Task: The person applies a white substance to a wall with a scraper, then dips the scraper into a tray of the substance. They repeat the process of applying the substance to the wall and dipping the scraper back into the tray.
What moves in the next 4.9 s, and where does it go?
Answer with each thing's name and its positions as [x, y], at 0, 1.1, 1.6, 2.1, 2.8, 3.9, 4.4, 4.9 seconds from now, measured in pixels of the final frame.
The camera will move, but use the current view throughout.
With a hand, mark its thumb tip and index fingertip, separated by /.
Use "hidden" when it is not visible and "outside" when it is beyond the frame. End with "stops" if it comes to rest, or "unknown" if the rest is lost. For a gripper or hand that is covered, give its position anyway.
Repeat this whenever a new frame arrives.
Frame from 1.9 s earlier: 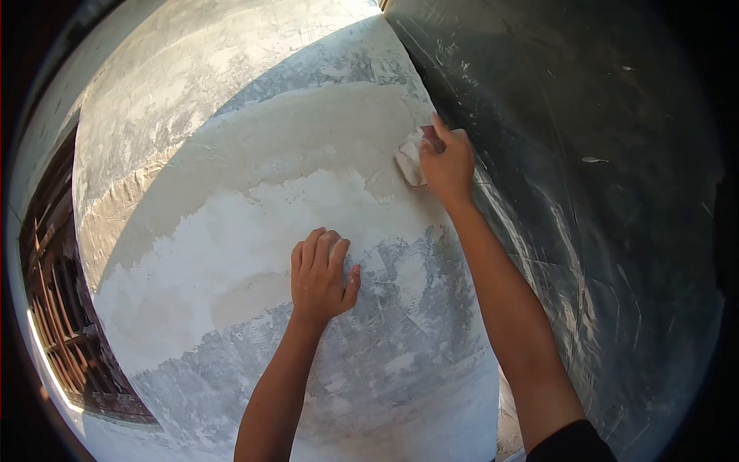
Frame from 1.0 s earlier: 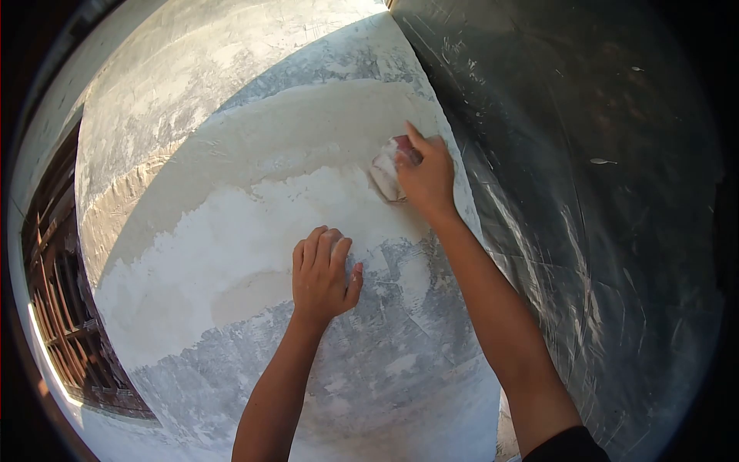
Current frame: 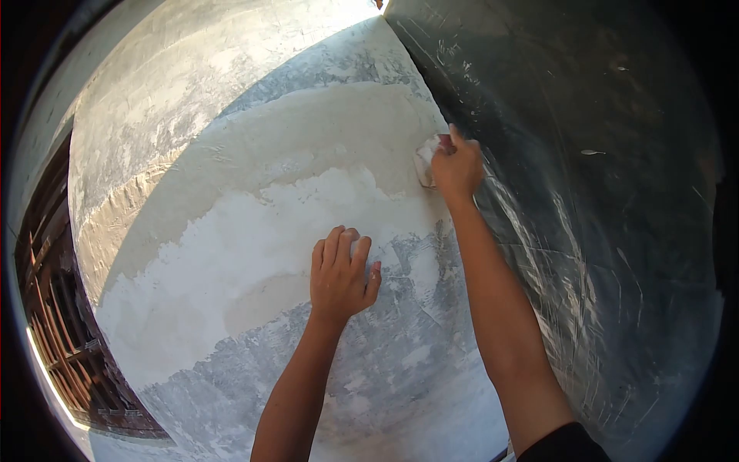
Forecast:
red plastic scraper: [432, 158] [460, 252] [496, 354] [517, 446] outside outside outside outside
left hand: [373, 265]/[365, 240] [388, 284]/[385, 260] [476, 405]/[476, 391] outside/[500, 452] outside outside outside outside
right hand: [426, 155]/[432, 129] [479, 245]/[481, 213] [507, 349]/[504, 332] [524, 441]/[522, 429] outside outside outside outside/[532, 456]

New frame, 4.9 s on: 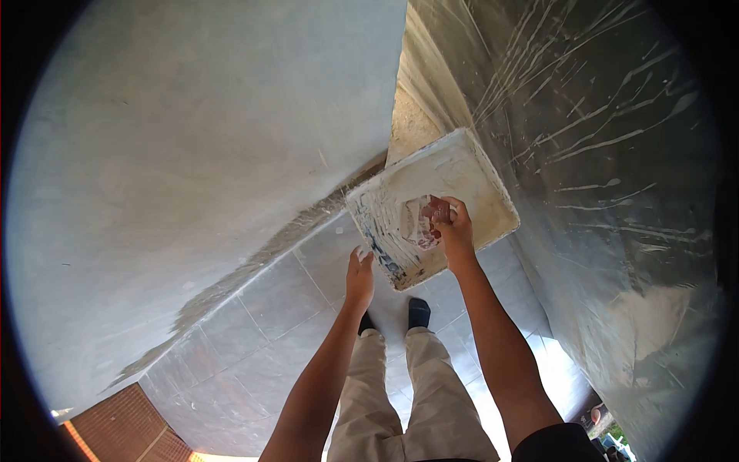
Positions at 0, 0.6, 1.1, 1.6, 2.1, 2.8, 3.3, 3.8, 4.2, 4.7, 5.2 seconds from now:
red plastic scraper: [423, 221] [348, 44] hidden hidden hidden hidden hidden hidden hidden hidden hidden
left hand: [370, 253]/[360, 246] [182, 123]/[131, 35] unknown
right hand: [432, 220]/[439, 199] [407, 61]/[408, 18] unknown

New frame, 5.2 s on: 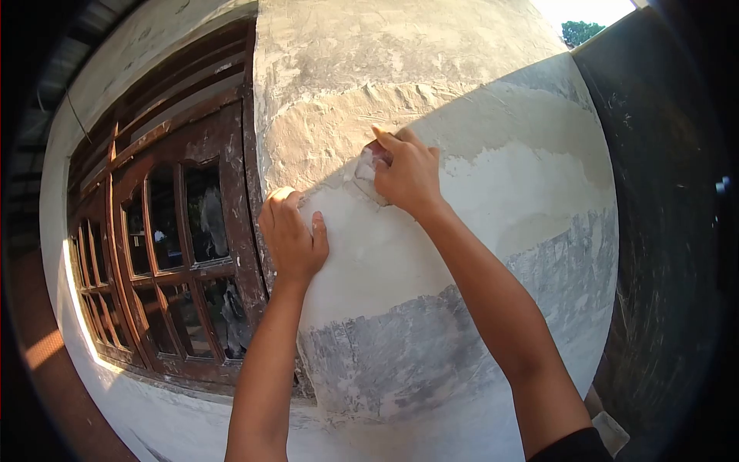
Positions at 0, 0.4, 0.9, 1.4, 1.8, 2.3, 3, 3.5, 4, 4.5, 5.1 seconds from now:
red plastic scraper: [372, 170] [396, 148] [395, 164] [383, 173] [391, 158] [402, 174] [377, 186] [378, 168] [415, 167] [472, 221] [616, 294]
left hand: [317, 217]/[299, 191] [319, 216]/[300, 192] [318, 216]/[300, 192] [323, 218]/[304, 191] [325, 215]/[301, 188] [326, 214]/[298, 188] [328, 216]/[299, 188] [330, 218]/[300, 189] [330, 219]/[304, 191] [400, 248]/[396, 227] [585, 316]/[587, 303]
right hand: [387, 157]/[381, 128] [399, 145]/[402, 119] [394, 162]/[401, 132] [395, 169]/[398, 135] [399, 156]/[419, 130] [402, 170]/[422, 143] [396, 175]/[412, 146] [399, 164]/[416, 136] [421, 165]/[443, 138] [492, 219]/[498, 183] [627, 290]/[630, 267]

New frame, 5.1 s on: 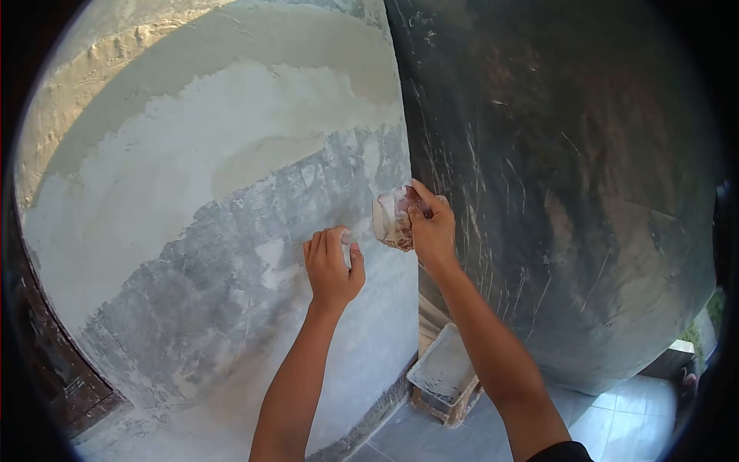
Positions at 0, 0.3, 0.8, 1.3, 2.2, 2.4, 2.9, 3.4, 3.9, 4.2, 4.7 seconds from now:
red plastic scraper: [396, 217] [447, 267] [447, 327] [442, 370] [450, 357] [443, 358] [446, 363] [457, 365] [454, 369] [448, 361] [441, 359]
left hand: [351, 248]/[348, 232] [416, 280]/[416, 268] [425, 328]/[424, 319] [427, 377]/[422, 368] [423, 381]/[421, 391] [424, 384]/[422, 393] stops
right hand: [411, 211]/[412, 184] [458, 262]/[459, 243] [454, 325]/[455, 311] [449, 369]/[450, 358] [456, 359]/[450, 347] [450, 359]/[441, 349] [451, 363]/[445, 353] [462, 366]/[458, 354] [460, 370]/[458, 358] [452, 362]/[449, 351] [448, 358]/[441, 350]

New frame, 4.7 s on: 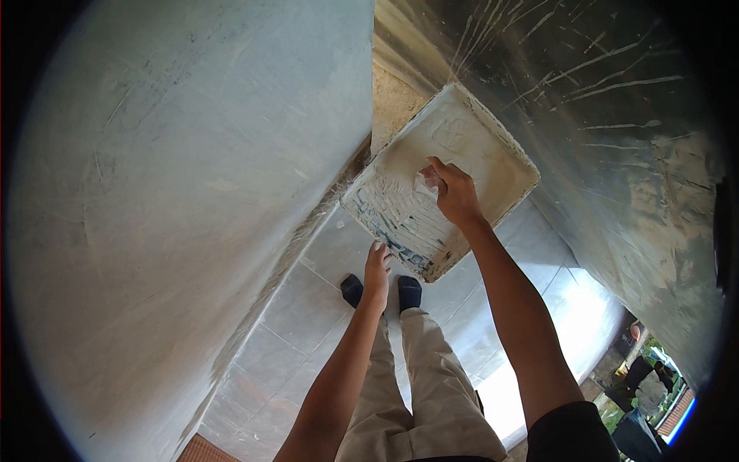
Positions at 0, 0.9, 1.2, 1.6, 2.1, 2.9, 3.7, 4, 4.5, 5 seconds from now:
red plastic scraper: [427, 181] [461, 214] [463, 216] [450, 216] [412, 201] hidden hidden hidden hidden hidden
right hand: [443, 181]/[430, 158] [474, 219]/[475, 195] [474, 223]/[479, 200] [458, 222]/[466, 200] [423, 200]/[430, 180] unknown

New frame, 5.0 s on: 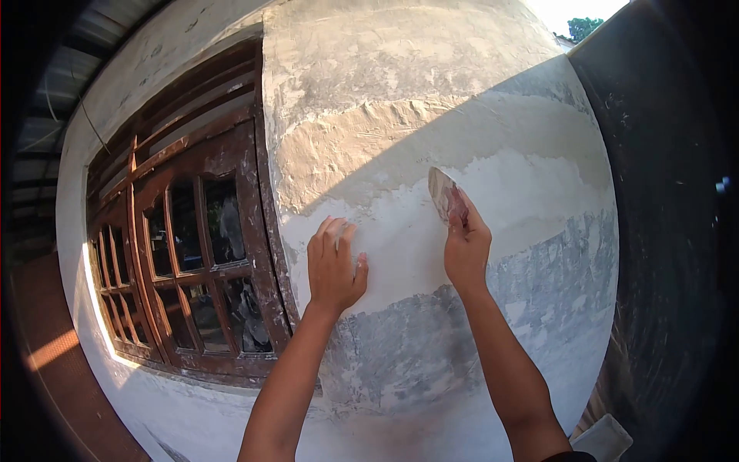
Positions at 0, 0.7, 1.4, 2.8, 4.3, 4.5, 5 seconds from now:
red plastic scraper: [445, 195] [451, 155] [433, 158] [442, 171] [549, 227] [582, 253] [600, 318]
left hand: [359, 256]/[354, 226] [412, 257]/[410, 228] [405, 199]/[393, 171] [406, 201]/[390, 175] [509, 246]/[507, 220] [557, 273]/[558, 251] [577, 339]/[580, 326]
right hand: [448, 215]/[450, 192] [464, 150]/[462, 117] [452, 144]/[449, 122] [457, 160]/[460, 138] [559, 221]/[563, 197] [592, 247]/[593, 224] [608, 313]/[608, 295]

